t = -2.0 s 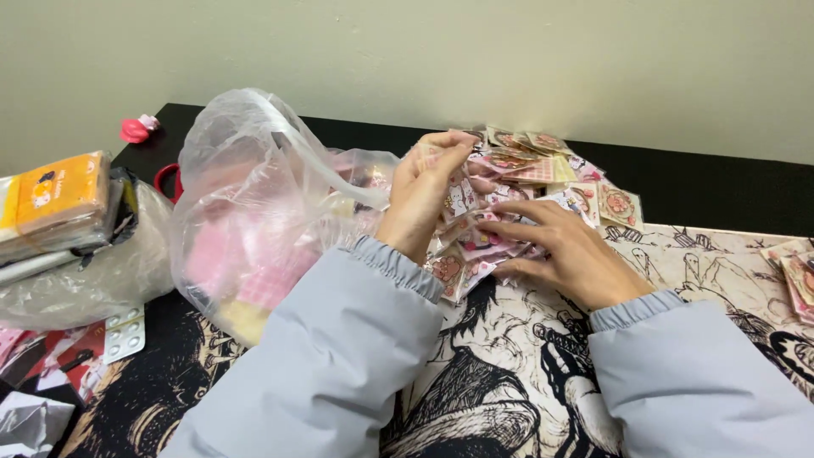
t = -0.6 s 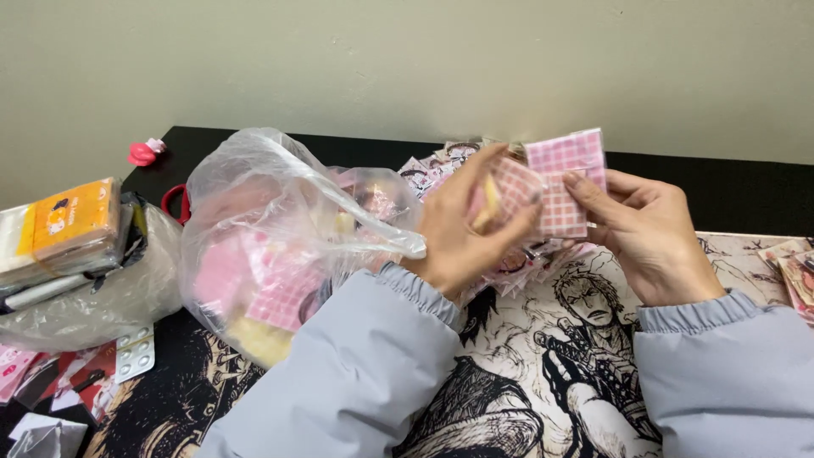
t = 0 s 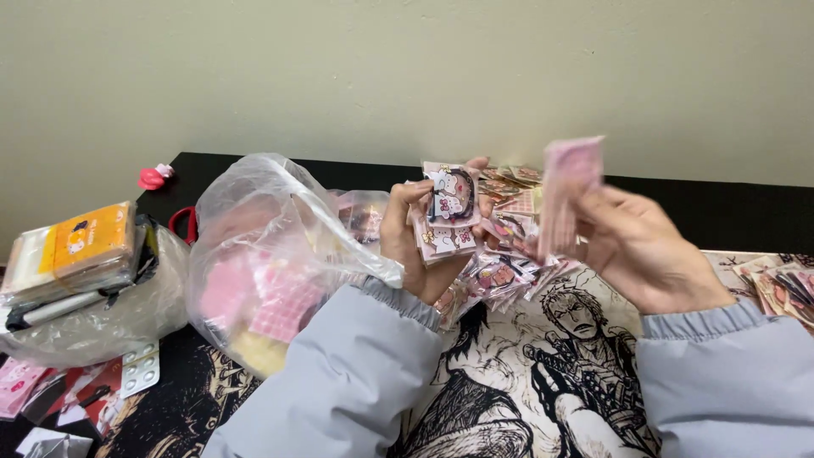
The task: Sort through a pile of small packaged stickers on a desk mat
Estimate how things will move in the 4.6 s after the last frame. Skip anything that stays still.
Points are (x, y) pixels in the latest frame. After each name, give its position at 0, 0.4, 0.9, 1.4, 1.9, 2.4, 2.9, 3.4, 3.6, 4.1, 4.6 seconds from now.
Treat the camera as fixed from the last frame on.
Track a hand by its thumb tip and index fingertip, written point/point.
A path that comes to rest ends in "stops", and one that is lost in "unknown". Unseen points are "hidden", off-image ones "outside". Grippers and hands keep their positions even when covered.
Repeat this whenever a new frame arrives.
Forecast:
stack of small cartoon packets: (449, 214) (462, 227) (544, 309) (545, 338) (556, 324) (564, 317) (571, 319) (591, 331) (595, 332) (576, 324) (580, 324)
pink packet with black loop and pig: (557, 223) (549, 242) (639, 277) (645, 295) (576, 317) (600, 277) (641, 266) outside outside outside outside
pink packet with white bunnies: (575, 168) (550, 192) (650, 213) (691, 264) (664, 273) (640, 281) (616, 289) (658, 294) (661, 304) (638, 298) (636, 299)
pink packet with bright dots: hidden (511, 231) (592, 267) (571, 308) (560, 297) (549, 286) (556, 288) (577, 290) (580, 294) (563, 290) (566, 289)
left hand: (428, 183)/(485, 162) (473, 207)/(492, 166) (566, 259)/(584, 257) (568, 308)/(578, 279) (579, 305)/(577, 258) (598, 309)/(579, 256) (603, 315)/(591, 260) (623, 312)/(617, 326) (629, 318)/(627, 308) (608, 320)/(599, 295) (618, 312)/(602, 290)
right hand: (584, 195)/(561, 197) (570, 222)/(556, 214) (654, 245)/(637, 229) (672, 283)/(677, 272) (578, 369)/(577, 303) (614, 306)/(609, 272) (672, 273)/(662, 265) outside (795, 298)/outside (700, 293)/(687, 289) (675, 291)/(655, 296)

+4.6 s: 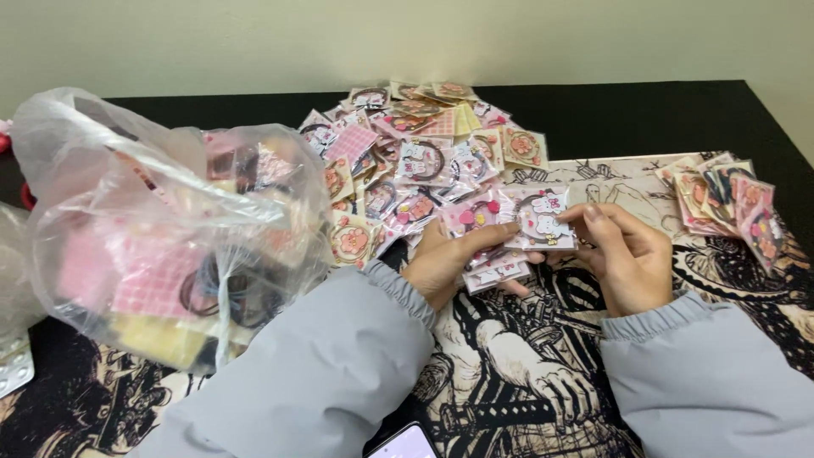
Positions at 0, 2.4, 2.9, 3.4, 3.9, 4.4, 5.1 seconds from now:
stack of small cartoon packets: (493, 252) (485, 244) (485, 249) (481, 238) (482, 223) (478, 219) (480, 230)
pink packet with white bunnies: (544, 219) hidden (701, 180) stops
pink packet with bright dots: (478, 216) (478, 207) (481, 211) (522, 174) (749, 146) (769, 228) (769, 228)
pale packet with dark ring and white characters: hidden hidden hidden (492, 224) (513, 197) (505, 188) (511, 176)
left hand: (526, 235)/(517, 213) (508, 217)/(502, 195) (511, 221)/(511, 215) (484, 208)/(498, 203) (496, 221)/(478, 227) (507, 220)/(508, 212) (486, 220)/(506, 203)

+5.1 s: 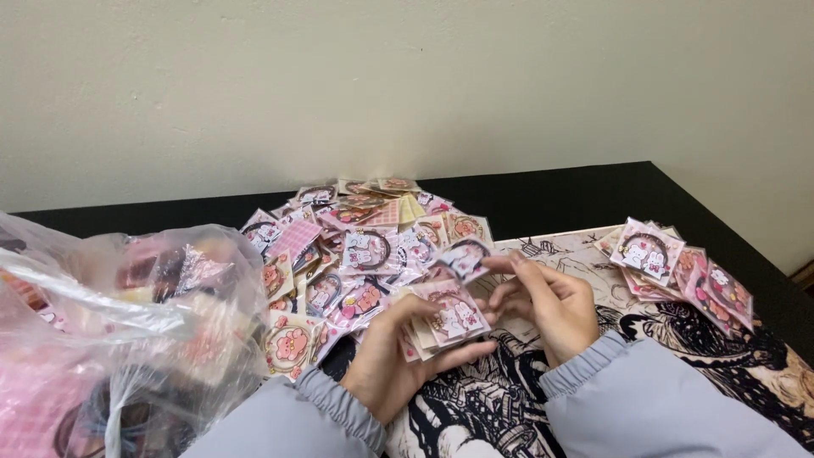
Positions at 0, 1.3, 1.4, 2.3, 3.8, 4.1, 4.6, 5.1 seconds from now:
stack of small cartoon packets: (440, 321) (442, 319) (438, 316) (439, 310) (456, 314) (431, 315) (435, 309) (455, 312)
pale packet with dark ring and white characters: (464, 260) (656, 254) (656, 254) (656, 254) (656, 254) (656, 254) (656, 254) hidden
light pink cartoon packet: (452, 312) (473, 298) (473, 298) (484, 232) (686, 255) stops
cream packet with pink pig: hidden (420, 301) (417, 299) (440, 293) (454, 297) (468, 259) (509, 231) (681, 218)
cream packet with pig and dark ring: hidden hidden hidden hidden hidden (437, 300) (445, 287) (477, 293)
left hand: (443, 308)/(464, 288) (455, 299)/(459, 284) (452, 298)/(454, 284) (436, 293)/(439, 289) (438, 280)/(476, 295) (433, 306)/(459, 306) (441, 287)/(464, 303) (464, 299)/(478, 306)
right hand: (512, 261)/(487, 264) (520, 257)/(507, 279) (511, 264)/(499, 289) (539, 246)/(522, 233) (516, 268)/(494, 288) (531, 259)/(507, 261) (532, 263)/(525, 245) (582, 243)/(640, 216)

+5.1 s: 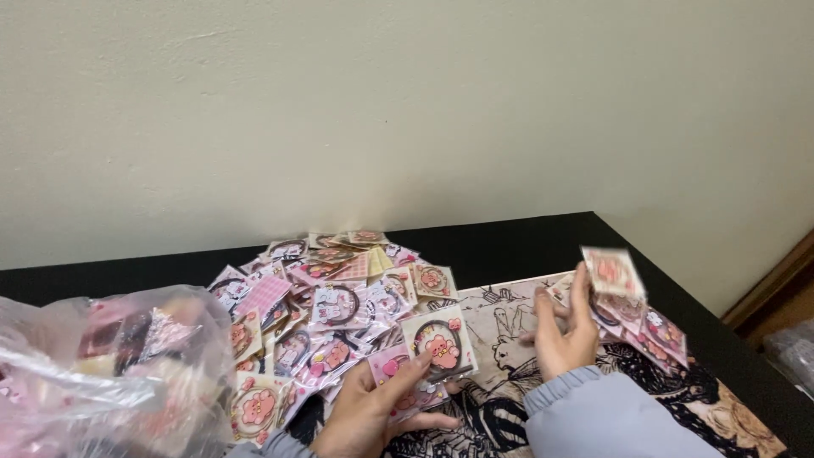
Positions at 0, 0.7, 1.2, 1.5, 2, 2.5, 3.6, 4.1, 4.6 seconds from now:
cream packet with pink pig: (612, 272) (624, 296) stops
cream packet with pig and dark ring: (440, 346) (439, 340) (467, 292) (472, 289) (622, 302) (659, 350) stops
pink packet with pig and bunny: hidden (383, 371) (397, 353) (413, 352) (420, 353) (421, 352) (632, 296) hidden hidden
left hand: (428, 354)/(442, 359) (426, 357)/(405, 321) (425, 367)/(418, 331) (428, 356)/(438, 362) (426, 349)/(447, 383) (426, 344)/(443, 381) (422, 347)/(450, 364) unknown
right hand: (536, 293)/(584, 266) (476, 317)/(468, 349) (495, 303)/(476, 313) (487, 305)/(473, 295) (524, 294)/(550, 263) (484, 307)/(462, 334) (534, 296)/(565, 270) (459, 280)/(455, 266) (432, 278)/(435, 257)

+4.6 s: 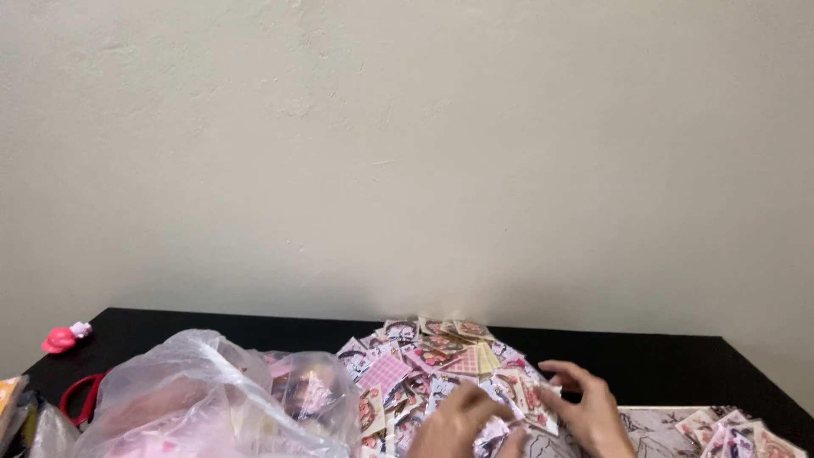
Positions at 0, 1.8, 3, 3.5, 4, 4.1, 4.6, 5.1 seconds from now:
bunch of small cartoon packets: (509, 405) outside outside outside outside outside outside outside
cream packet with pig and tan ring: hidden hidden (589, 427) (560, 457) (582, 450) outside outside outside
left hand: (518, 436)/(513, 420) outside/(543, 436) (517, 453)/(476, 437) outside outside/(524, 456) outside/(495, 457) (520, 453)/(483, 452) outside
right hand: (536, 389)/(538, 366) outside/(560, 446) outside/(591, 435) outside/(558, 452) outside outside outside (557, 453)/(559, 402)

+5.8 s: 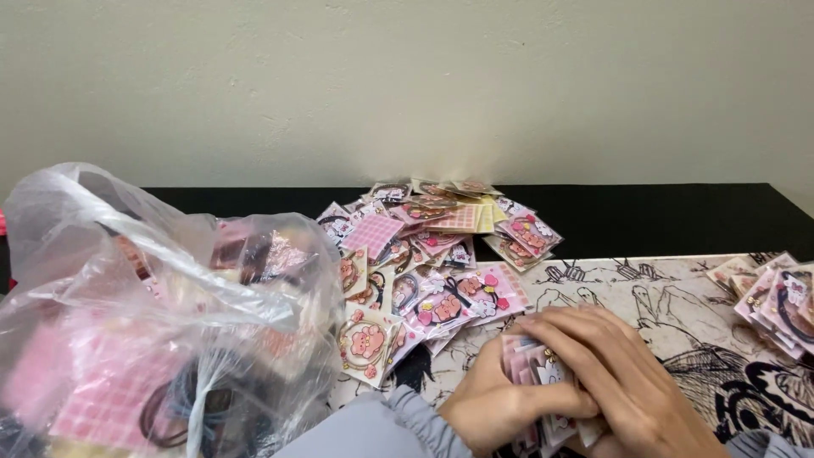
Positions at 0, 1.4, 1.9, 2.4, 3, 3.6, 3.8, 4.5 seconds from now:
bunch of small cartoon packets: (541, 388) (526, 354) (528, 342) (531, 332) (542, 336) (553, 358) (557, 350) (541, 337)
cream packet with pig and tan ring: hidden (610, 294) outside outside outside outside outside hidden
pale pink packet with brown ring: hidden hidden hidden (560, 317) (672, 246) outside stops
pale packet with black ring and white characters: hidden hidden hidden hidden (572, 322) (602, 348) (592, 334) (600, 296)
left hand: (589, 400)/(592, 354) (528, 340)/(545, 331) unknown
right hand: (553, 398)/(535, 328) (666, 312)/(636, 301) (743, 291)/(767, 278) (622, 316)/(599, 339) (703, 295)/(685, 266) (728, 302)/(738, 264) (663, 306)/(643, 308) (676, 311)/(641, 311)

